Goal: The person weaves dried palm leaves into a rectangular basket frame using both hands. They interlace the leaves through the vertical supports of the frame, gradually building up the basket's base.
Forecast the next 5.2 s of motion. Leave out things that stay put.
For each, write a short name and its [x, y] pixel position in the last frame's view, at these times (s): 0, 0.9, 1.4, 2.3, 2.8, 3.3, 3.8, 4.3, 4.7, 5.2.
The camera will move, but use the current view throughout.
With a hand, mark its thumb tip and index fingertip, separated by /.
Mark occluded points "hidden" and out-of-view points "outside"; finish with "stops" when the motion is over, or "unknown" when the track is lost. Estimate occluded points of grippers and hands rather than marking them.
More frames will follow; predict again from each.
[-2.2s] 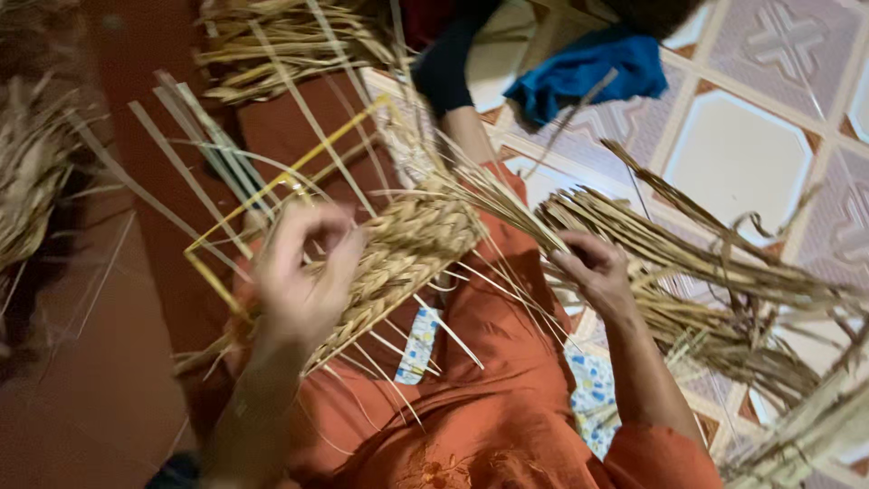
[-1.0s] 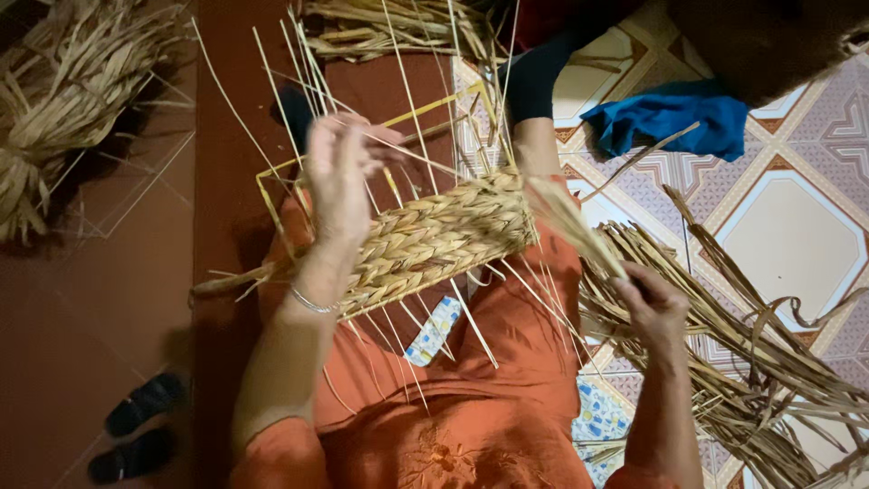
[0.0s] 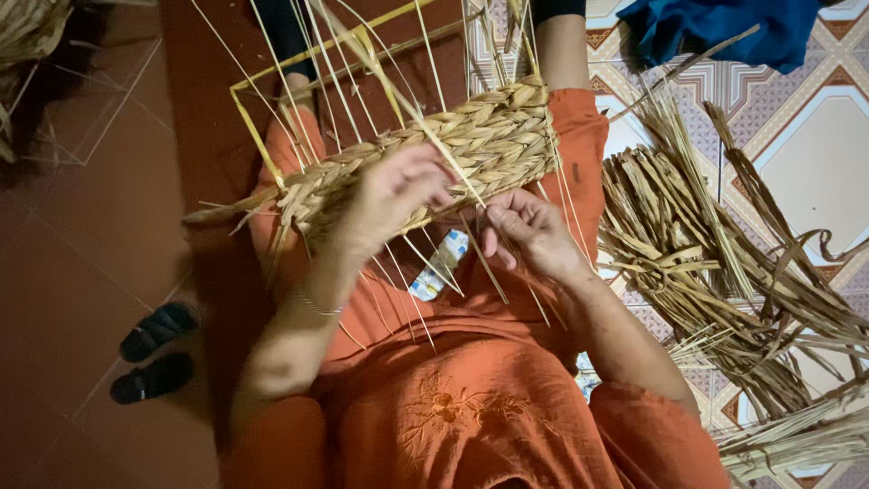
yellow basket frame with woven panel: [414, 143] [414, 143] [405, 141] [390, 156] [393, 174] [424, 143] [406, 154] [419, 146] [423, 143] [433, 137]
thin pale stick: [428, 133] [445, 174] [278, 221] [208, 319] [273, 248] [348, 287] [316, 309] [314, 236] [330, 223] [319, 240]
thin pale stick: [418, 122] [530, 181] hidden hidden hidden hidden hidden hidden hidden hidden
left hand: [441, 174]/[447, 161] [446, 174]/[446, 159] [267, 209]/[267, 195] [228, 334]/[224, 320] [286, 256]/[278, 246] [330, 234]/[318, 219] [298, 247]/[276, 235] [278, 200]/[285, 198] [298, 192]/[274, 189] [282, 199]/[288, 204]
right hand: [496, 208]/[486, 213] [536, 195]/[533, 192] [677, 205]/[680, 204] [296, 268]/[230, 280] [233, 190]/[234, 186] [242, 210]/[245, 203] [256, 207]/[249, 205] [271, 189]/[278, 179] [245, 190]/[238, 187] [304, 160]/[292, 154]

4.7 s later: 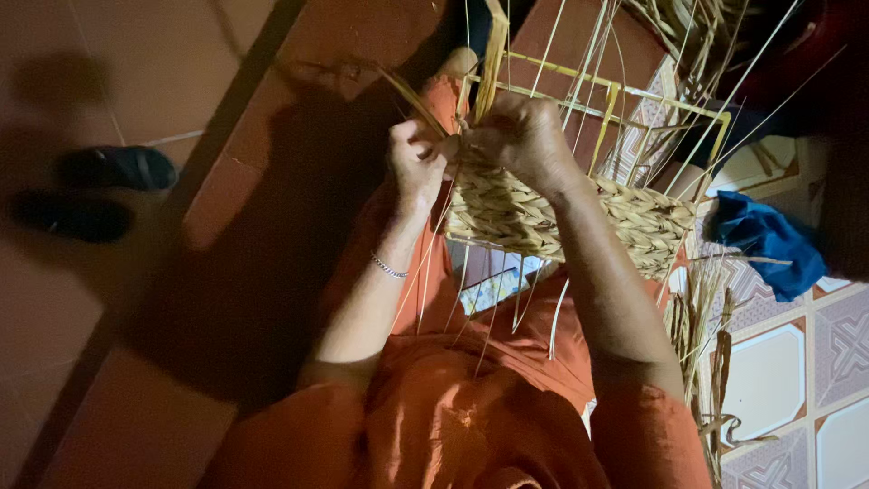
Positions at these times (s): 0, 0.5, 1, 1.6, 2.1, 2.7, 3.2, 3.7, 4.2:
thin pale stick: [448, 190] [437, 196] [437, 194] [441, 174] [445, 171] [446, 171] [445, 167] [439, 171] [452, 172]
left hand: [448, 149]/[432, 130] [443, 144]/[441, 151] [459, 164]/[451, 169] [452, 158]/[459, 158] [447, 163]/[467, 149] [449, 172]/[466, 167] [446, 162]/[434, 158] [449, 175]/[437, 163] [455, 184]/[451, 155]
right hand: [484, 123]/[477, 116] [495, 135]/[487, 123] [471, 162]/[452, 139] [471, 162]/[455, 144] [483, 163]/[459, 149] [484, 159]/[469, 155] [465, 156]/[471, 132] [489, 146]/[490, 125] [484, 133]/[487, 122]

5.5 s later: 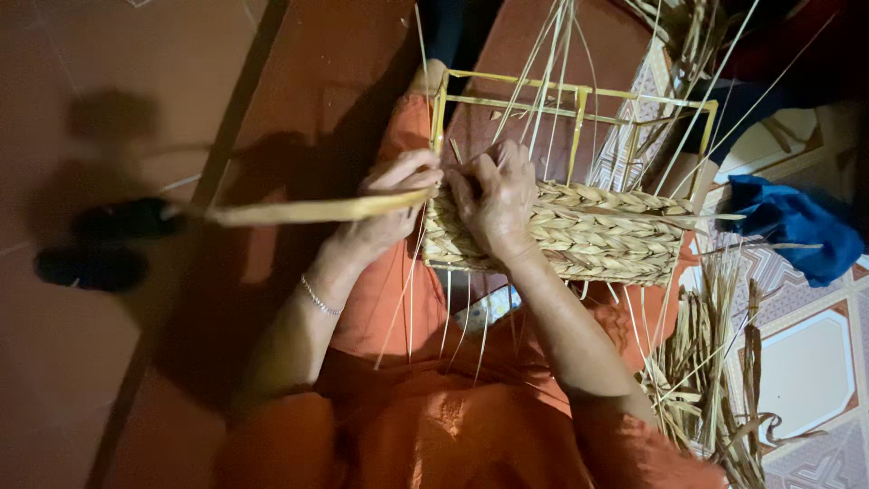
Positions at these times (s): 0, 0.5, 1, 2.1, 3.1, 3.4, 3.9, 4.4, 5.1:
left hand: [432, 188]/[437, 175] [460, 157]/[453, 130] [453, 152]/[438, 142] [455, 169]/[451, 152] [480, 144]/[470, 149] [490, 152]/[488, 148] [508, 192]/[481, 177] [486, 167]/[485, 162] [430, 131]/[425, 136]
right hand: [449, 170]/[467, 172] [485, 155]/[485, 155] [477, 162]/[483, 157] [487, 148]/[485, 128] [533, 203]/[548, 177] [547, 186]/[542, 177] [547, 154]/[549, 163] [513, 165]/[540, 162] [655, 209]/[680, 207]

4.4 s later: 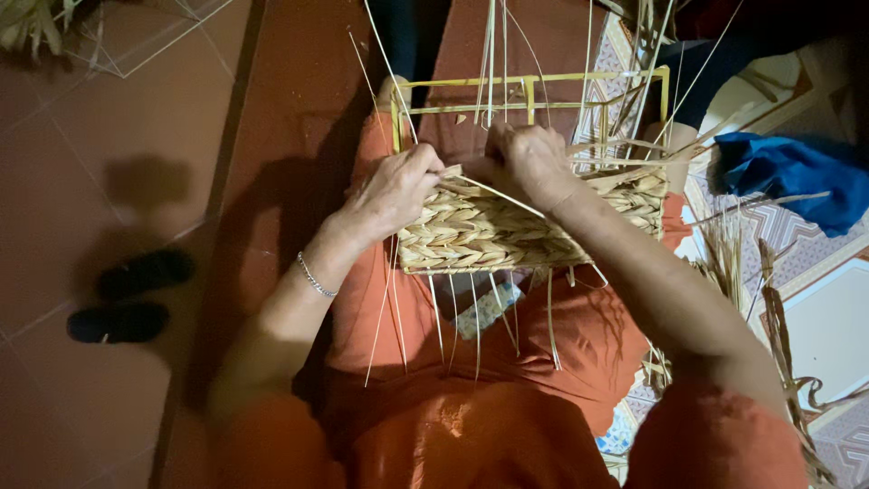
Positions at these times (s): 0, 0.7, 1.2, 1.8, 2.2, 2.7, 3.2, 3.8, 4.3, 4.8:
yellow basket frame with woven panel: [530, 196] [516, 187] [488, 194] [498, 194] [480, 187] [485, 184] [511, 187] [514, 183] [511, 186] [507, 188]
dried palm leaf strip: hidden hidden hidden hidden hidden [717, 356] [749, 256] [566, 212] [564, 209] [571, 204]
left hand: [438, 171]/[435, 167] [383, 147]/[383, 153] [361, 155]/[369, 157] [371, 151]/[373, 148] [370, 145]/[374, 140] [374, 151]/[381, 150] [375, 151]/[371, 126] [406, 167]/[405, 168] [415, 164]/[412, 157] [417, 151]/[434, 146]
right hand: [470, 161]/[497, 151] [623, 173]/[648, 164] [603, 187]/[606, 204] [608, 207]/[610, 210] [707, 269]/[712, 267] [692, 262]/[694, 268] [740, 235]/[736, 236] [440, 163]/[467, 174] [429, 161]/[451, 161] [489, 196]/[501, 189]

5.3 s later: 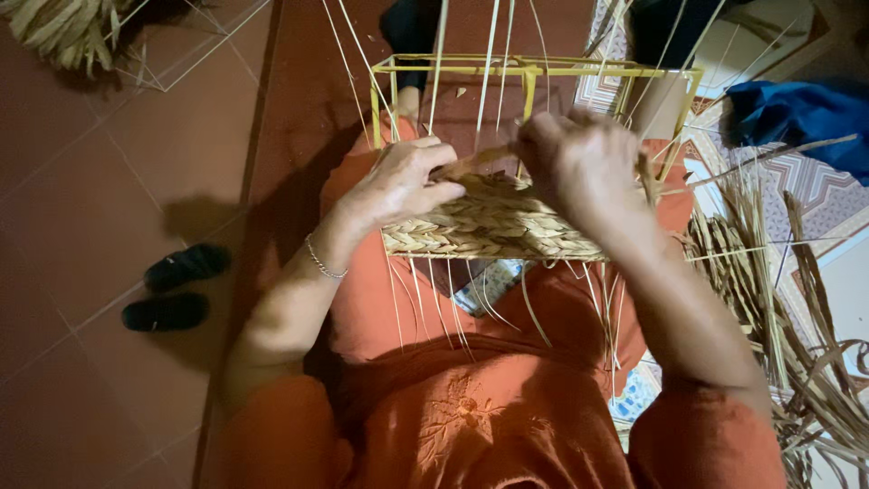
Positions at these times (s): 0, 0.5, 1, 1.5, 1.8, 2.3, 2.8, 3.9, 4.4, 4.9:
dried palm leaf strip: [584, 163] [591, 174] [596, 209] [604, 192] [602, 170] [612, 170] [610, 183] [632, 177] [603, 218] [604, 222]
left hand: [452, 188]/[439, 175] [442, 174]/[442, 169] [441, 141]/[452, 120] [452, 170]/[470, 153] [471, 202]/[459, 186] [461, 172]/[461, 174] [461, 145]/[469, 138] [488, 166]/[488, 169] [487, 152]/[493, 139] [485, 162]/[489, 151]
right hand: [521, 141]/[537, 142] [497, 175]/[507, 157] [502, 202]/[523, 170] [538, 191]/[529, 173] [546, 149]/[546, 157] [503, 163]/[529, 164] [559, 191]/[549, 185] [545, 153]/[567, 168] [606, 211]/[627, 207] [715, 263]/[720, 260]

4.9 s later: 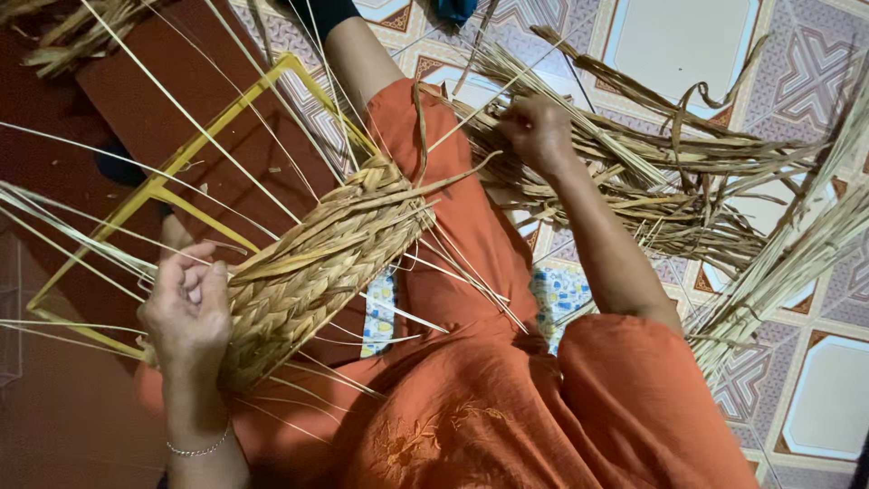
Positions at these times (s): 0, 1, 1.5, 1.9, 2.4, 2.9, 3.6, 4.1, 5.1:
yellow basket frame with woven panel: [292, 251] [282, 249] [281, 245] [290, 247] [284, 247] [261, 267] [247, 272] [257, 267] [257, 264]
dried palm leaf strip: [373, 204] [356, 204] [362, 220] [358, 218] [346, 228] [321, 241] hidden hidden hidden
long dried palm leaf strip: hidden [635, 146] [646, 147] [621, 163] [591, 183] [570, 167] [327, 191] [331, 178] [314, 164]
left hand: [217, 266]/[213, 253] [221, 269]/[207, 249] [224, 277]/[194, 253] [218, 264]/[204, 256] [219, 268]/[209, 258] [203, 293]/[196, 290] [219, 308]/[208, 316] [217, 295]/[208, 307] [221, 302]/[208, 317]
right hand: [505, 130]/[507, 124] [571, 125]/[588, 131] [679, 98]/[681, 98] unknown

